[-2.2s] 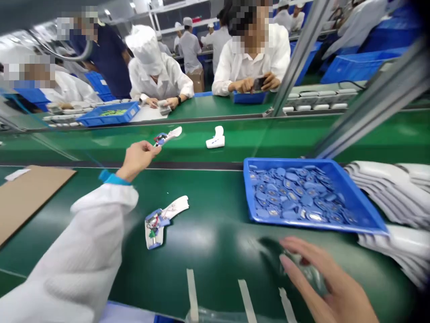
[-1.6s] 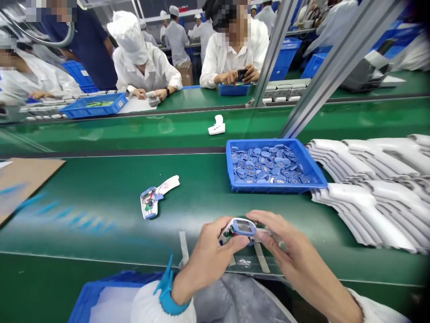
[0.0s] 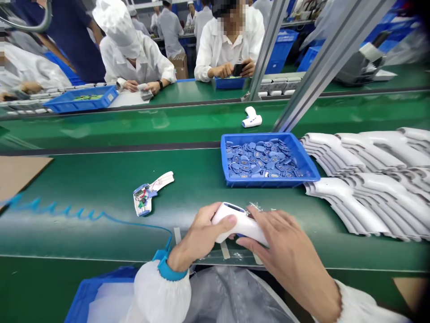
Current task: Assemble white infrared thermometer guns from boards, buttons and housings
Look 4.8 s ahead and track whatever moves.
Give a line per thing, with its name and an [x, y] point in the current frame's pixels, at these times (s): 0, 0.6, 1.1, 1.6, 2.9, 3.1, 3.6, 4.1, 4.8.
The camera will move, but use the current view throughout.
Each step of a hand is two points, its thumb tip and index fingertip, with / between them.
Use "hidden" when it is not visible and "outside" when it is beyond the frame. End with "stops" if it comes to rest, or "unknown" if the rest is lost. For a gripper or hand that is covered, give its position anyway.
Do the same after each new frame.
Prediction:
thermometer body with circuit board: [236, 217] [241, 239] [234, 232] [209, 198] [222, 202] [223, 205] [212, 199] [216, 208] [212, 216]
white housing cover: [239, 224] [240, 241] [232, 233] [212, 200] [223, 207] [225, 209] [214, 203] [217, 206] [179, 189]
left hand: [239, 217]/[238, 219] [251, 250]/[249, 234] [235, 243]/[228, 236] [206, 208]/[205, 199] [230, 217]/[230, 198] [225, 223]/[222, 202] [215, 214]/[214, 202] [227, 213]/[221, 198] [190, 189]/[184, 174]
right hand: [245, 234]/[247, 212] [239, 201]/[251, 232] [239, 192]/[241, 215] [229, 162]/[233, 158] [236, 203]/[229, 192] [242, 205]/[237, 194] [245, 204]/[243, 195] [223, 192]/[217, 200] [238, 203]/[233, 209]

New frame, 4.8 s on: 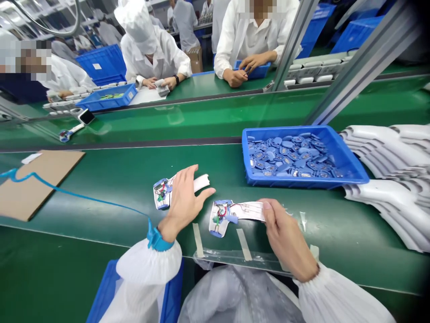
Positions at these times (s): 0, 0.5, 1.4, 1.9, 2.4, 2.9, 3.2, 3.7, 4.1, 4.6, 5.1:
thermometer body with circuit board: [232, 214] [245, 212] [247, 212] [238, 217] [233, 220] [238, 223] [232, 225] [225, 198] [238, 214] [241, 246] [247, 243]
white housing cover: [198, 185] [196, 190] [196, 190] [200, 187] [196, 181] [235, 218] [231, 220] [223, 208] [228, 217] [241, 251] [245, 246]
small blue end cap: hidden hidden hidden [283, 230] hidden hidden hidden hidden hidden [241, 209] [241, 209]
left hand: [210, 186]/[203, 170] [238, 206]/[242, 206] [237, 203]/[241, 206] [206, 203]/[195, 192] [184, 192]/[183, 187] [207, 225]/[213, 211] [221, 222]/[213, 208] [232, 215]/[221, 196] [236, 225]/[230, 210] [250, 255]/[253, 243] [257, 249]/[246, 239]
right hand: [263, 203]/[256, 208] [266, 206]/[259, 212] [267, 207]/[260, 210] [268, 217]/[265, 227] [266, 225]/[257, 239] [260, 221]/[255, 239] [253, 216]/[244, 230] [236, 211]/[232, 194] [239, 222]/[235, 215] [236, 205]/[251, 237] [248, 197]/[249, 228]

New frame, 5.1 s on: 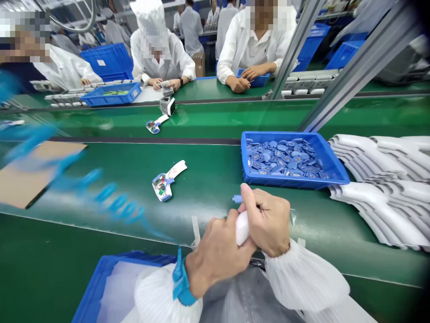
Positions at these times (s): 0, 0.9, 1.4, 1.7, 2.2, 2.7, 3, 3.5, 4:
thermometer body with circuit board: [243, 229] [210, 191] [240, 187] [244, 188] [243, 193] [246, 200] [237, 202] [209, 126] [272, 112]
white housing cover: [242, 230] [209, 191] [242, 189] [246, 191] [244, 194] [247, 196] [239, 205] [208, 128] [272, 111]
small blue end cap: [237, 199] [252, 201] [252, 189] [256, 189] [264, 207] [273, 224] [246, 171] [222, 125] hidden
thermometer body with circuit board: [157, 124] [157, 124] [157, 124] [157, 124] [157, 124] [157, 124] [157, 124] [157, 124] [242, 106]
left hand: [252, 235]/[242, 227] [217, 195]/[211, 196] [240, 197]/[239, 197] [243, 202]/[239, 200] [236, 190]/[234, 197] [236, 184]/[234, 193] [222, 165]/[220, 186] [192, 133]/[189, 149] [201, 139]/[196, 143]
right hand: [247, 187]/[246, 215] [246, 199]/[248, 203] [251, 191]/[241, 178] [257, 194]/[245, 172] [255, 196]/[246, 191] [250, 197]/[248, 220] [229, 209]/[229, 215] [250, 130]/[247, 135] [233, 117]/[238, 115]

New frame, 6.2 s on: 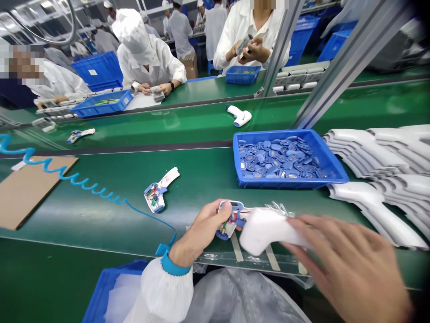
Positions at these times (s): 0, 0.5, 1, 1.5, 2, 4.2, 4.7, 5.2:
thermometer body with circuit board: [234, 218] [241, 218] [236, 228] [218, 213] [210, 197] [228, 215] [190, 113] [258, 116]
white housing cover: [272, 230] [239, 223] [241, 226] [220, 217] [213, 200] [230, 219] [190, 111] [258, 115]
small blue end cap: hidden hidden hidden hidden [252, 151] hidden [209, 108] hidden
thermometer body with circuit board: [79, 135] [79, 135] [79, 135] [79, 135] [79, 135] [79, 135] [79, 135] [176, 97]
left hand: [232, 201]/[239, 213] [246, 229]/[239, 222] [251, 240]/[247, 230] [217, 224]/[213, 216] [220, 198]/[217, 200] [223, 175]/[218, 196] [176, 120]/[172, 130] [170, 123]/[166, 125]
right hand: [296, 245]/[293, 224] [247, 220]/[243, 207] [241, 194]/[250, 219] [251, 164]/[251, 171] [250, 156]/[245, 152] [227, 219]/[228, 223] unknown

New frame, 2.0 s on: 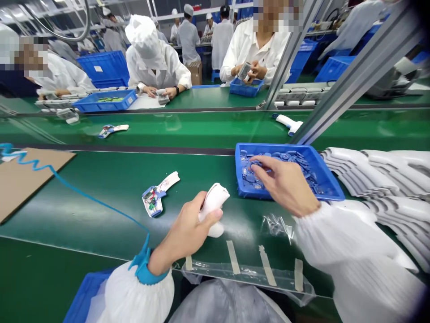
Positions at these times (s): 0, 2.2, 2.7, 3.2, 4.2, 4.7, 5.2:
thermometer body with circuit board: [214, 206] [226, 225] [201, 123] [267, 133] stops
white housing cover: [213, 208] [229, 229] [201, 121] [267, 132] stops
small blue end cap: [254, 163] hidden [214, 117] hidden hidden hidden hidden
thermometer body with circuit board: [112, 130] [112, 130] [112, 130] [183, 113] [260, 219] [245, 226] [259, 228]
white housing cover: hidden hidden hidden hidden [367, 218] [367, 218] [308, 232]
left hand: [221, 208]/[217, 209] [225, 184]/[218, 205] [180, 125]/[176, 135] [175, 128]/[170, 130] [247, 225]/[250, 217] [238, 220]/[235, 222] [247, 212]/[248, 225]
right hand: [252, 168]/[247, 163] [226, 229]/[227, 234] unknown

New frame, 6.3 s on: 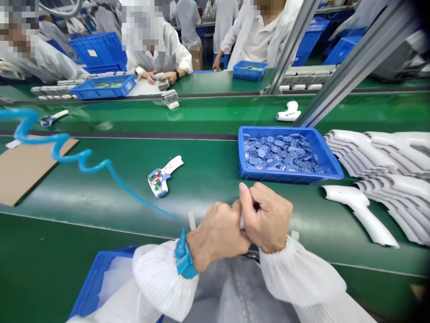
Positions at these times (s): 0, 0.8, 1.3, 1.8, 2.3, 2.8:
thermometer body with circuit board: [243, 220] [246, 220] [215, 183] [223, 193] [229, 193] [232, 197]
white housing cover: [242, 222] [245, 225] [218, 184] [223, 189] [231, 190] [236, 198]
small blue end cap: hidden hidden hidden [254, 146] [248, 169] hidden
left hand: [245, 231]/[248, 214] [250, 227]/[247, 217] [210, 195]/[209, 181] [226, 175]/[226, 180] [240, 182]/[242, 179] [229, 179]/[223, 191]
right hand: [244, 187]/[254, 214] [241, 190]/[250, 212] [247, 154]/[248, 151] [251, 148]/[248, 146] [252, 172]/[246, 164] [244, 196]/[238, 193]

